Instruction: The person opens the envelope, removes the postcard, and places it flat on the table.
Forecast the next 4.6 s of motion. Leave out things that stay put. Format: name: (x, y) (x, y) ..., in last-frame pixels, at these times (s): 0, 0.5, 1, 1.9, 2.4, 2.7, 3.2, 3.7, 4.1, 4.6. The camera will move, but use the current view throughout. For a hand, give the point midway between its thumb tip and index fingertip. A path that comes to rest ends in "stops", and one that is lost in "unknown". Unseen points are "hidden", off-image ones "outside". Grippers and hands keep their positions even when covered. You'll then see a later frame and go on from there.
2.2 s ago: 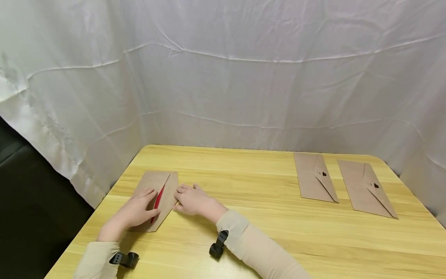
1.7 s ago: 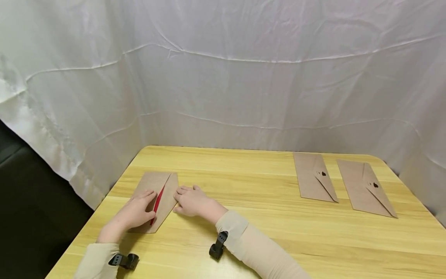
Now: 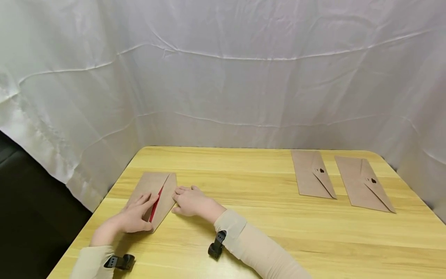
left hand: (158, 211) (156, 207) (153, 208) (148, 194) (150, 193) (150, 193) (151, 194) (154, 195) stops

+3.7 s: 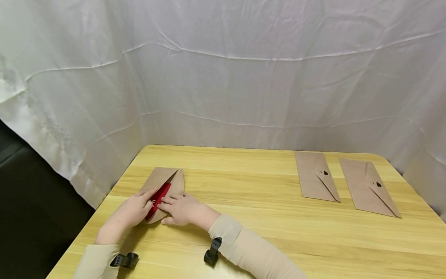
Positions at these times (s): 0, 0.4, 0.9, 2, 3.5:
right hand: (160, 214) (160, 217) (158, 217) (169, 209) (175, 180)

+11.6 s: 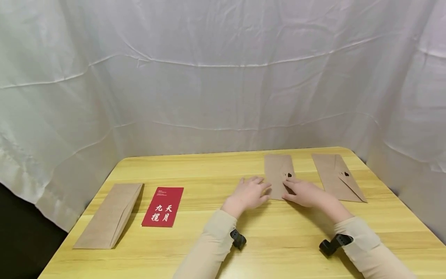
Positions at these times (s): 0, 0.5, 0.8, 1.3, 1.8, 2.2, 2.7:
brown paper envelope: (281, 177) (269, 183) (266, 185) (255, 192) (244, 198) (235, 202) (222, 204)
left hand: (272, 190) (266, 194) (262, 197) unknown
right hand: (283, 188) (275, 198) (272, 200) (263, 208) (253, 216) (242, 219) (230, 221)

